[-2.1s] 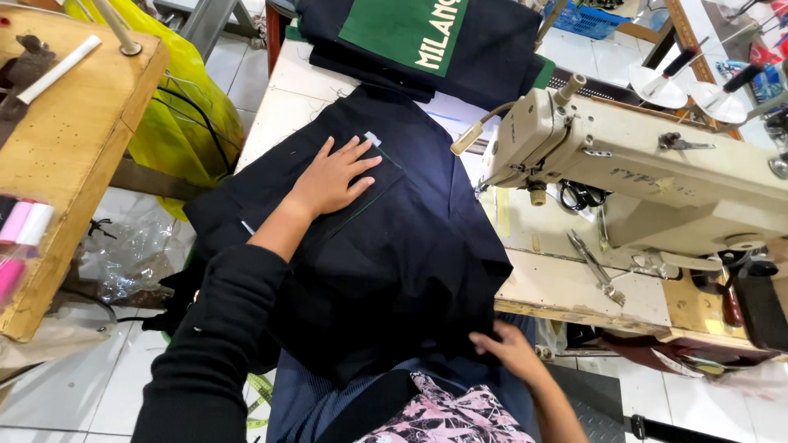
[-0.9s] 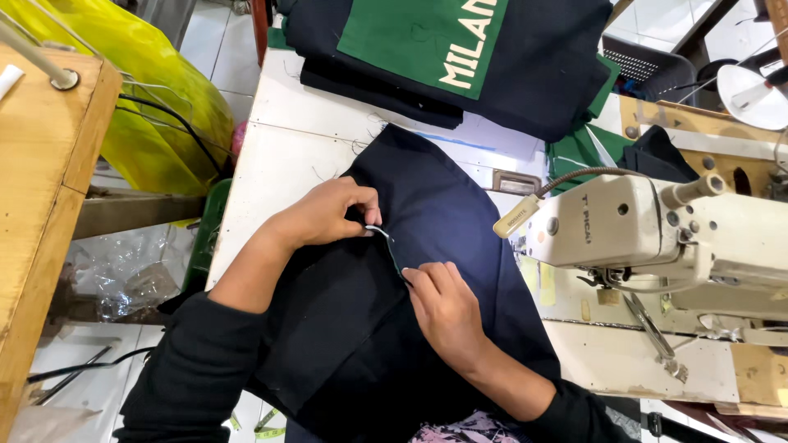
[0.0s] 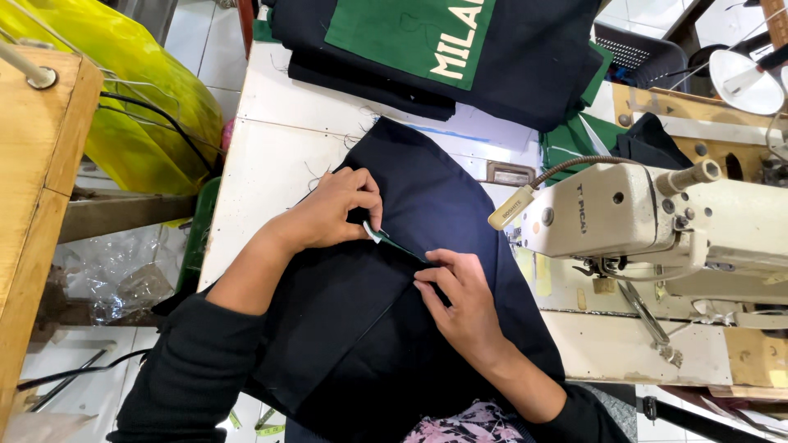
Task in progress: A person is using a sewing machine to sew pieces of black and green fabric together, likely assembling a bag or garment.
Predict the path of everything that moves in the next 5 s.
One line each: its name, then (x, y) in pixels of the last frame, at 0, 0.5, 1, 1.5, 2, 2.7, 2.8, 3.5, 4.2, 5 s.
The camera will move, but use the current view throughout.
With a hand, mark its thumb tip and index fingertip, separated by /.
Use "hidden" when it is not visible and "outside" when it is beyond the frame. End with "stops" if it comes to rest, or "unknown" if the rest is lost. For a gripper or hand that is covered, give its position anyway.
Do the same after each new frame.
black fabric panel with green pocket trim: (388, 281) (387, 280) (367, 291) (367, 301) (366, 305) (388, 292) (386, 293) (384, 292) (371, 298) (350, 343)
left hand: (374, 238)/(371, 229) (378, 228)/(375, 212) (368, 262)/(387, 238) (321, 279)/(341, 253) (388, 288)/(397, 245) (376, 259)/(378, 250) (371, 255)/(381, 234) (388, 252)/(386, 248) (404, 242)/(419, 209) (324, 339)/(390, 289)
right hand: (420, 278)/(417, 270) (431, 265)/(445, 227) (439, 284)/(438, 234) (437, 268)/(423, 252) (435, 273)/(439, 235) (417, 304)/(409, 291) (418, 304)/(410, 291) (437, 287)/(442, 257) (526, 373)/(519, 335) (483, 285)/(461, 255)

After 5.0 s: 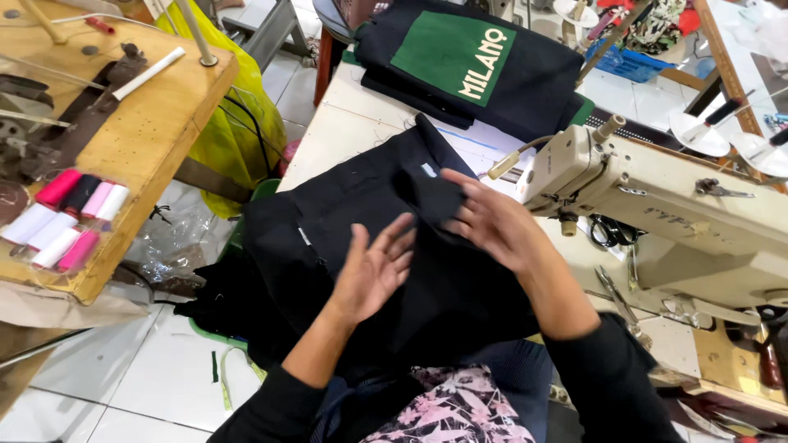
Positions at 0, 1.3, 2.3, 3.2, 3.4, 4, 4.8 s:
black fabric panel with green pocket trim: (376, 246) (373, 231) (364, 237) (362, 230) (364, 227) (370, 223) (368, 229)
left hand: (361, 227)/(410, 216) (320, 223)/(307, 189) (285, 191)/(287, 173) stops
right hand: (478, 213)/(465, 200) (406, 166)/(413, 149) (392, 146)/(391, 129) (394, 163)/(396, 131) (391, 176)/(384, 156) (367, 194)/(366, 190) (404, 167)/(411, 147)

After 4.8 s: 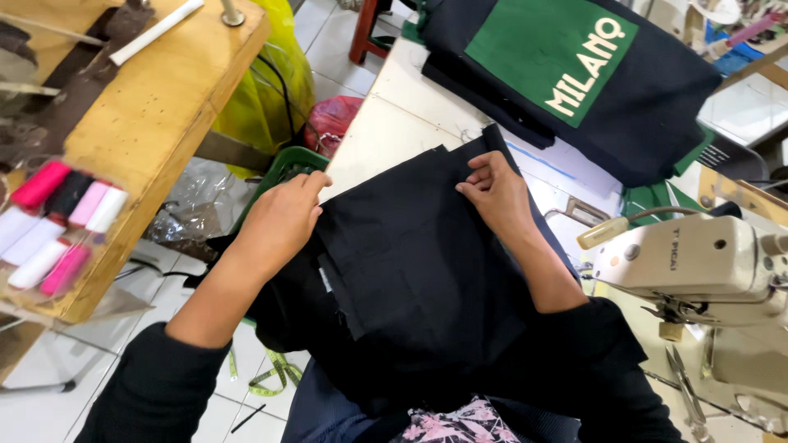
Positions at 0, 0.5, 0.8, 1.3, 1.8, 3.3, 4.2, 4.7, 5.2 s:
black fabric panel with green pocket trim: (406, 265) (422, 278) (425, 280) (424, 274) (424, 276) (405, 288) (407, 295) (372, 271) outside
left hand: (316, 211)/(324, 186) (415, 245)/(437, 222) (428, 243)/(448, 216) (442, 260)/(465, 235) (447, 278)/(474, 255) (330, 272)/(308, 263) (332, 242)/(305, 219) (286, 210)/(275, 196) outside
right hand: (460, 189)/(473, 166) (446, 353)/(443, 321) (503, 372)/(495, 353) (524, 323)/(530, 311) (458, 337)/(467, 292) (494, 216)/(485, 206) (445, 188)/(432, 168) (456, 130)/(436, 115) outside

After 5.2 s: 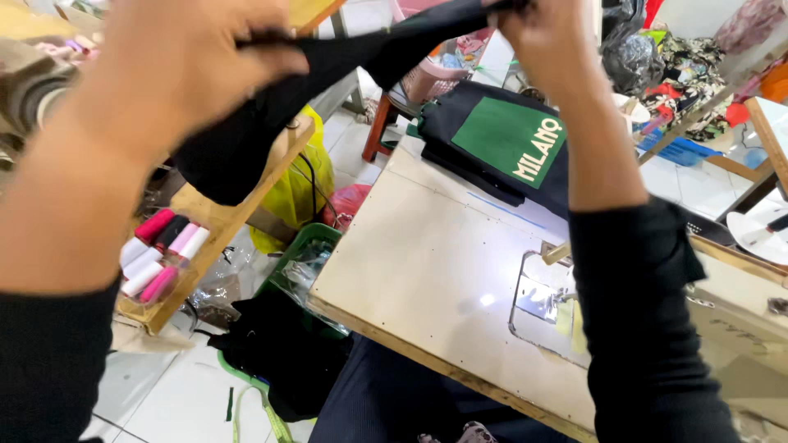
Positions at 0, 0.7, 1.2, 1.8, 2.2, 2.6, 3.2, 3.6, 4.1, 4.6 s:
black fabric panel with green pocket trim: (320, 74) (412, 273) (423, 267) (405, 255) (402, 260) (411, 291) (416, 305) (417, 307) (422, 300) (410, 298)
left hand: (300, 59)/(259, 54) (464, 322)/(469, 310) (476, 335)/(494, 324) (452, 274)/(456, 272) (455, 240)/(460, 238) (463, 283)/(453, 246) (456, 287)/(456, 260) (433, 249)/(444, 234) (435, 246)/(448, 238) (445, 247)/(443, 246)
right hand: (495, 14)/(500, 10) (535, 315)/(519, 306) (548, 345)/(529, 338) (555, 337)/(538, 326) (403, 398)/(402, 380) (537, 436)/outside (532, 355)/(538, 354) (520, 352)/(525, 341) (515, 347)/(525, 335) (475, 351)/(477, 309)

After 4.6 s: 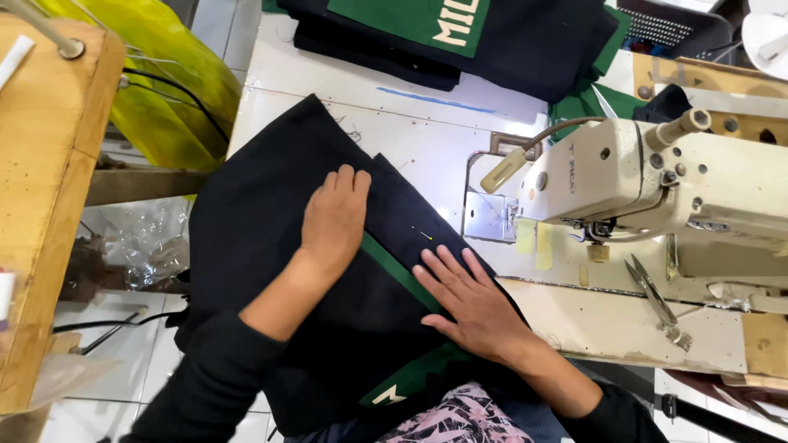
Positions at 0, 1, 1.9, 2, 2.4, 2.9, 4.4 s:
black fabric panel with green pocket trim: (332, 271) (328, 257) (325, 238) (321, 237) (322, 236) (331, 240) (331, 240)
left hand: (362, 190)/(358, 189) (390, 221)/(366, 200) (360, 219)/(375, 172) (356, 220)/(370, 173) (370, 254)/(374, 209) (348, 235)/(360, 194) (372, 241)/(372, 200)
right hand: (419, 320)/(413, 269) (441, 275)/(429, 254) (357, 318)/(374, 272) (367, 332)/(380, 285) (394, 348)/(400, 301) (717, 318)/(722, 295) unknown

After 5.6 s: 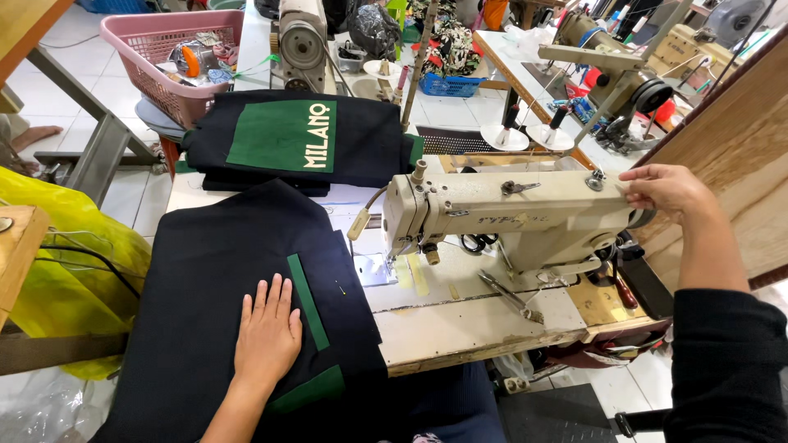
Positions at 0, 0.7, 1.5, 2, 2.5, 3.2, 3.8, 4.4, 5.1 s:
black fabric panel with green pocket trim: (246, 320) (246, 320) (246, 320) (244, 316) (232, 322) (233, 331) stops
left hand: (297, 313)/(287, 281) (288, 316)/(280, 284) (292, 308)/(285, 277) (279, 309)/(278, 288) (258, 305)/(246, 276) (260, 321)/(245, 302) (247, 326)/(241, 303) (244, 326)/(231, 308) (241, 329)/(220, 313)
right hand: (625, 188)/(620, 180) (659, 353)/(663, 365) unknown

